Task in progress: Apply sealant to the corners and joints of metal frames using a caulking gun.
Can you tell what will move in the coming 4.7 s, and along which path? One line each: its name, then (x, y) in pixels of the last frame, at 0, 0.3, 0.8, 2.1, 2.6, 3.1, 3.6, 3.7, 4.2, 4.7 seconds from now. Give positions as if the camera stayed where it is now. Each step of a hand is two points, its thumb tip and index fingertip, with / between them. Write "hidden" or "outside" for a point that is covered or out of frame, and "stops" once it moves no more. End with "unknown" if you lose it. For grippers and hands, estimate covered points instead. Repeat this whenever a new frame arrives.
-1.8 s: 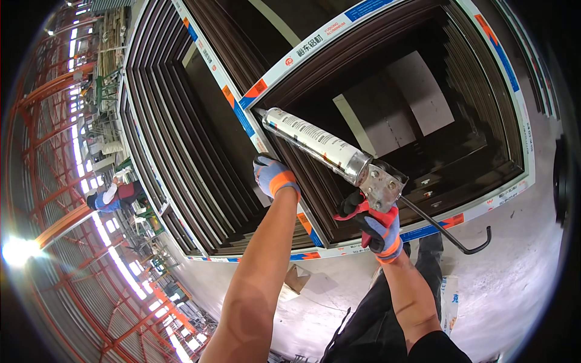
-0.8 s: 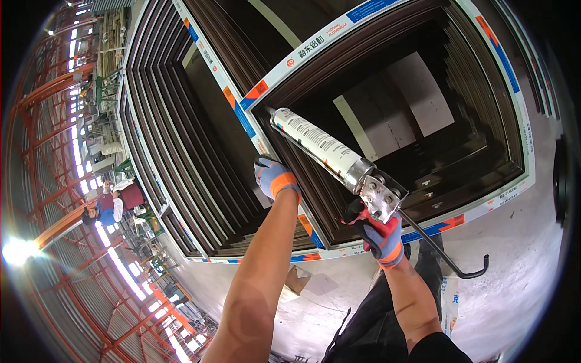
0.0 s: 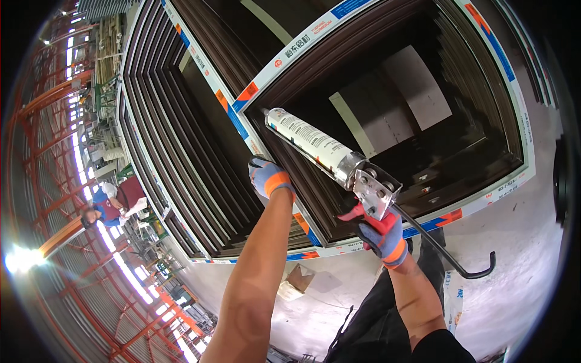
metal caulking gun with red handle and white sealant tube: (338, 162) (375, 171) (367, 145) (355, 143) (355, 147) (358, 149) (471, 170) (478, 164) (467, 146) (463, 109)
right hand: (360, 226)/(356, 208) (388, 229)/(383, 210) (382, 197)/(375, 188) (364, 191)/(364, 180) (365, 200)/(364, 188) (376, 204)/(366, 192) (451, 251)/(461, 223) (459, 245)/(475, 216) (463, 206)/(475, 185) (466, 172)/(476, 147)

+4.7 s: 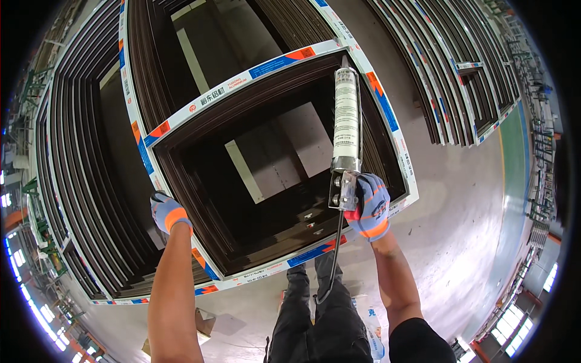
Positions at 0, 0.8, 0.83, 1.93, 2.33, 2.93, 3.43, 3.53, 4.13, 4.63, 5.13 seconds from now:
metal caulking gun with red handle and white sealant tube: (346, 151) (343, 146) (344, 145) (340, 146) (332, 171) (325, 148) (326, 146) (327, 146) (327, 145) (325, 146) (330, 142)
right hand: (349, 201)/(357, 179) (349, 194)/(355, 175) (350, 193)/(355, 175) (338, 199)/(348, 177) (332, 222)/(342, 198) (333, 195)/(337, 170) (335, 191)/(338, 168) (336, 192)/(339, 168) (337, 190)/(340, 168) (337, 189)/(339, 169) (342, 191)/(344, 170)

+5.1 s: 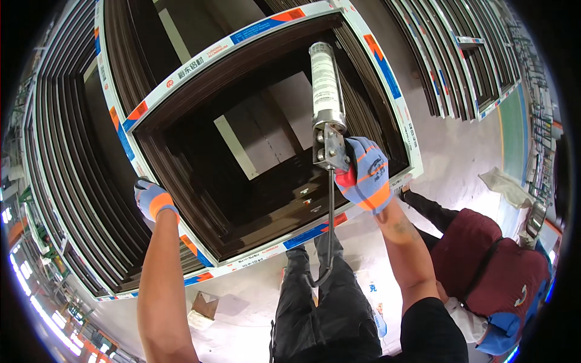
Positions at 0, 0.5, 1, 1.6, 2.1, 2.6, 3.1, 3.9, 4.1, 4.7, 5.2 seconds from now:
metal caulking gun with red handle and white sealant tube: (328, 109) (359, 161) (318, 222) (278, 208) (272, 209) (276, 206) (276, 207) (295, 194) (294, 175) (263, 172) (260, 170)
left hand: (140, 181)/(147, 188) (153, 189)/(147, 187) (135, 188)/(141, 193) (137, 187)/(144, 192) (137, 187)/(144, 192) (138, 184)/(141, 191) (136, 187)/(143, 191) (136, 185)/(143, 190) (136, 185)/(143, 188) (137, 181)/(140, 181) (138, 186)/(140, 184)
right hand: (343, 166)/(345, 142) (388, 246)/(385, 220) (380, 265)/(357, 228) (330, 221)/(308, 206) (320, 221)/(300, 208) (326, 215)/(304, 202) (329, 221)/(307, 214) (355, 211)/(327, 181) (350, 192)/(324, 164) (307, 166)/(286, 166) (305, 164)/(283, 164)

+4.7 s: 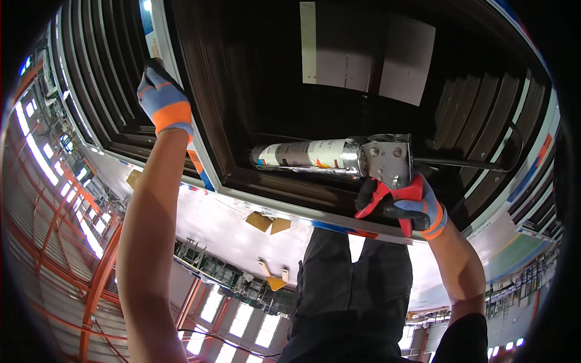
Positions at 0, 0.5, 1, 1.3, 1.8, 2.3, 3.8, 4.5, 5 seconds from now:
metal caulking gun with red handle and white sealant tube: (340, 156) (338, 149) (335, 143) (332, 146) (331, 148) (331, 155) (358, 205) (362, 206) (395, 185)
left hand: (148, 67)/(155, 62) (150, 70)/(155, 63) (148, 70)/(156, 65) (151, 64)/(161, 63) (149, 64)/(160, 60) (149, 68)/(160, 66) (338, 266)/(343, 225) (278, 234)/(306, 176) (317, 218)/(346, 177)
right hand: (396, 211)/(371, 170) (394, 200)/(369, 161) (394, 189)/(365, 150) (390, 193)/(364, 155) (386, 199)/(364, 162) (384, 212)/(367, 169) (320, 247)/(344, 227) (387, 229)/(418, 212) (409, 214)/(440, 205)

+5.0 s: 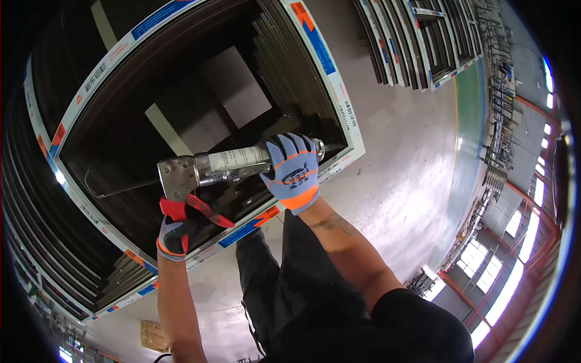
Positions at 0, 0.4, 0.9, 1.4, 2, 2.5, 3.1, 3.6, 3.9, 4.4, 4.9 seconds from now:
metal caulking gun with red handle and white sealant tube: (220, 165) (222, 160) (218, 165) (217, 167) (203, 171) (209, 156) (213, 149) (213, 151) (210, 152) (211, 149) (176, 218)
left hand: (191, 228)/(193, 191) (193, 222)/(196, 195) (192, 226)/(195, 203) (196, 231)/(200, 208) (184, 235)/(184, 199) (186, 207)/(184, 192) (186, 200)/(191, 174) (188, 205)/(190, 180) (190, 206)/(191, 180) (181, 201)/(185, 181) (171, 285)/(166, 263)
right hand: (265, 171)/(268, 141) (265, 168)/(271, 137) (262, 170)/(265, 138) (262, 169)/(264, 138) (250, 173)/(247, 143) (245, 159)/(242, 131) (248, 157)/(252, 126) (247, 157)/(249, 125) (246, 157)/(248, 125) (245, 156)/(246, 125) (224, 205)/(213, 178)

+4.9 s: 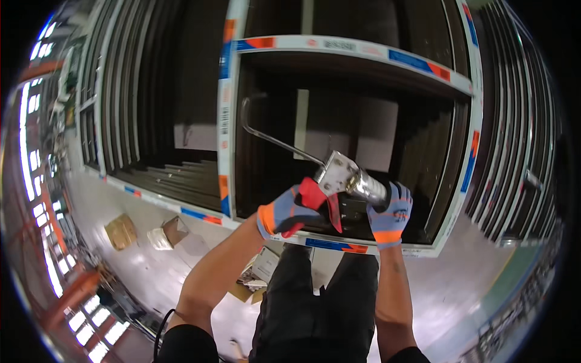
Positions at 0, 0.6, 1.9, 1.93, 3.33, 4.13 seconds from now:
metal caulking gun with red handle and white sealant tube: (359, 184) outside (49, 263) (47, 262) (43, 203) (40, 194)
left hand: (324, 220)/(332, 204) outside (61, 282)/(59, 276) (57, 278)/(55, 272) (39, 203)/(40, 201) (40, 187)/(41, 192)
right hand: (376, 203)/(392, 182) outside (61, 288)/(55, 275) (58, 284)/(52, 272) (49, 221)/(48, 213) (42, 209)/(42, 204)

